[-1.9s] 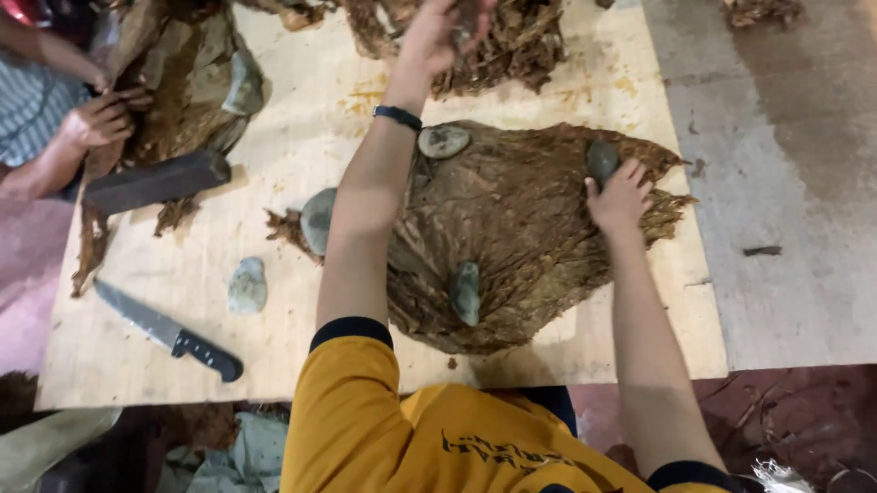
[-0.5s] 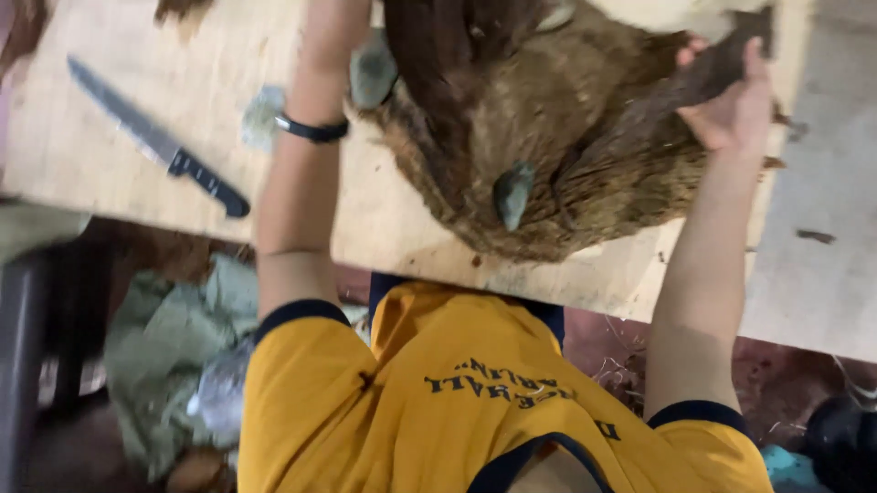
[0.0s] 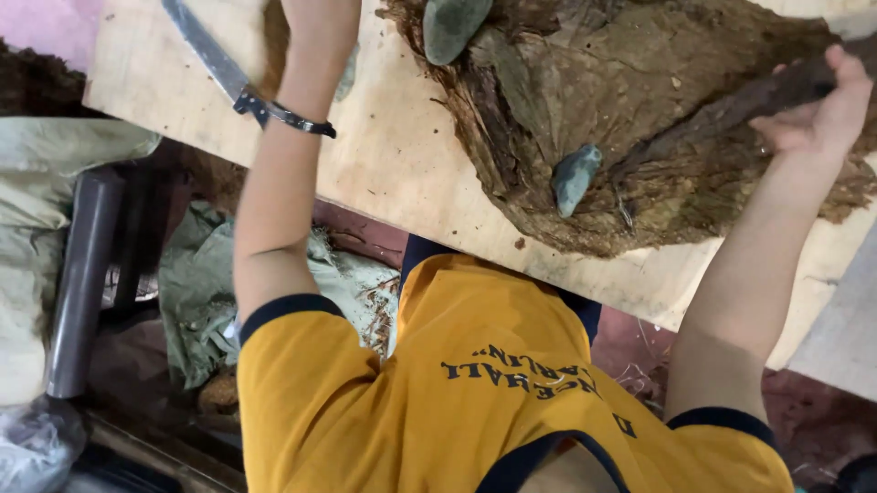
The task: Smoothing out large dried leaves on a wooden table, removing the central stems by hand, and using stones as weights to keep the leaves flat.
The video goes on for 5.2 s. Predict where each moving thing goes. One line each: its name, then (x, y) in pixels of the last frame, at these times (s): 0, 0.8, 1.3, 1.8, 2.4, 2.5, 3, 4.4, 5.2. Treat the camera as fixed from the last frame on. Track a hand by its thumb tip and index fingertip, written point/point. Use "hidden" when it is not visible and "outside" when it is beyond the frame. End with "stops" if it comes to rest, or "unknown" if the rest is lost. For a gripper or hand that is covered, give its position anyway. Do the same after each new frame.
broad dark brown tobacco leaf: (747, 103) (798, 103) (743, 96) (762, 102) (785, 101) (779, 87) (744, 91) hidden (733, 125)
narrow folded tobacco leaf: (277, 41) (383, 46) stops
left hand: (341, 4)/outside (592, 78)/(597, 74) (668, 103)/(677, 76) (695, 76)/(693, 81) (732, 94)/(736, 65) (728, 102)/(734, 96) (714, 51)/(711, 36) unknown
right hand: (834, 49)/(815, 50) (809, 102)/(814, 103) (697, 99)/(710, 125) (701, 124)/(711, 133) (714, 118)/(727, 117) (736, 116)/(751, 110) (702, 123)/(717, 150) (790, 152)/(867, 155) (626, 158)/(631, 149)

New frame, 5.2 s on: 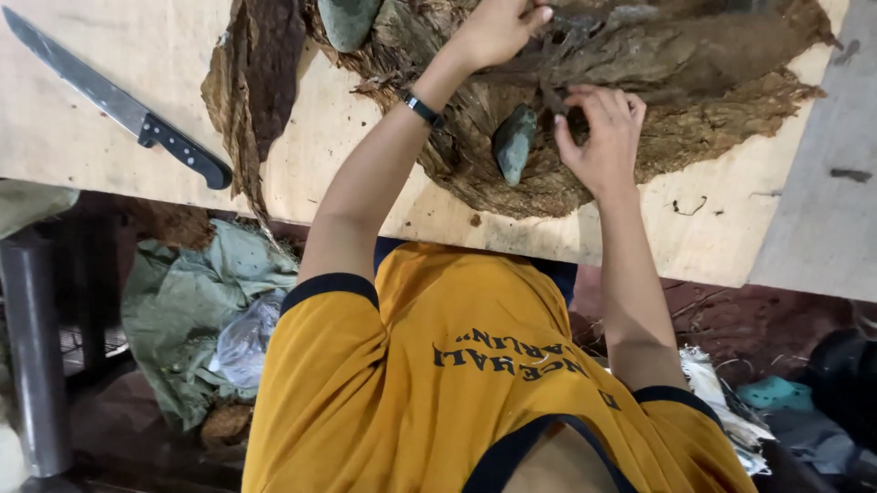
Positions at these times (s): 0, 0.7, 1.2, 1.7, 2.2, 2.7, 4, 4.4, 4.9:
broad dark brown tobacco leaf: (658, 58) (626, 60) (622, 64) (612, 47) (607, 66) (577, 73) (581, 58) (593, 55) (565, 53)
large oval gray-green stone: (348, 14) (348, 14) (348, 14) (348, 14) (348, 14) (348, 14) outside outside (325, 54)
left hand: (547, 13)/(544, 15) (532, 43)/(521, 44) (519, 69)/(523, 66) unknown
right hand: (560, 112)/(564, 102) (517, 99)/(545, 68) (508, 121)/(507, 104) (508, 123)/(494, 107) (482, 88)/(474, 61) (467, 31)/(462, 27) (428, 27)/(418, 6) outside (414, 40)/(402, 12)

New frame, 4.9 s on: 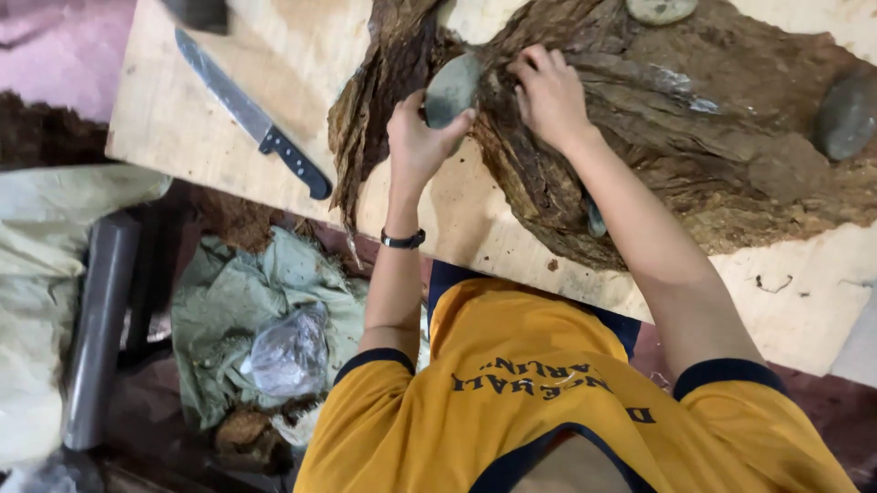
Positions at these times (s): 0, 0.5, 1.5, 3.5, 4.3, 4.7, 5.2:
broad dark brown tobacco leaf: (665, 116) (684, 128) (682, 128) (678, 135) (683, 128) stops
large oval gray-green stone: (451, 90) (495, 64) (493, 74) stops
pointed blue-green stone: (595, 215) (595, 215) (595, 215) (595, 215) (612, 189) (640, 181) (635, 133)
left hand: (475, 112)/(428, 88) (511, 82)/(466, 46) (602, 139)/(621, 121) (599, 162)/(617, 153) (624, 211)/(597, 178) (641, 198)/(627, 169) (634, 151)/(621, 121)
right hand: (521, 88)/(515, 64) (615, 66)/(612, 44) (654, 81)/(685, 47) (667, 119)/(679, 124) (635, 178)/(648, 164) (628, 200)/(635, 194) (649, 179)/(649, 176)

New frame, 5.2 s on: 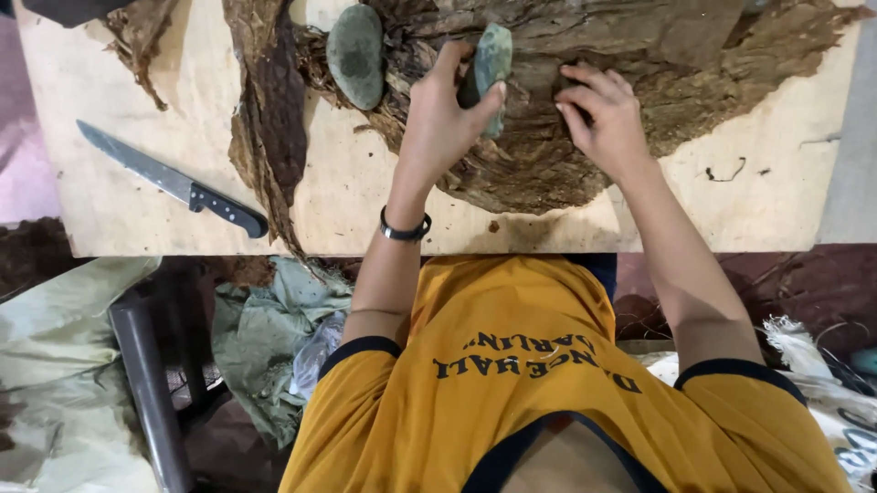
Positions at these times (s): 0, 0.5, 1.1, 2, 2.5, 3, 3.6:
broad dark brown tobacco leaf: (569, 41) (569, 41) (575, 19) (574, 16) (581, 29) (574, 44) (571, 32)
pointed blue-green stone: (491, 74) (532, 103) stops
left hand: (503, 90)/(482, 62) (552, 99)/(520, 99) outside outside outside (645, 64)/outside (648, 76)/outside
right hand: (558, 103)/(557, 100) (585, 90)/(585, 86) outside outside outside unknown

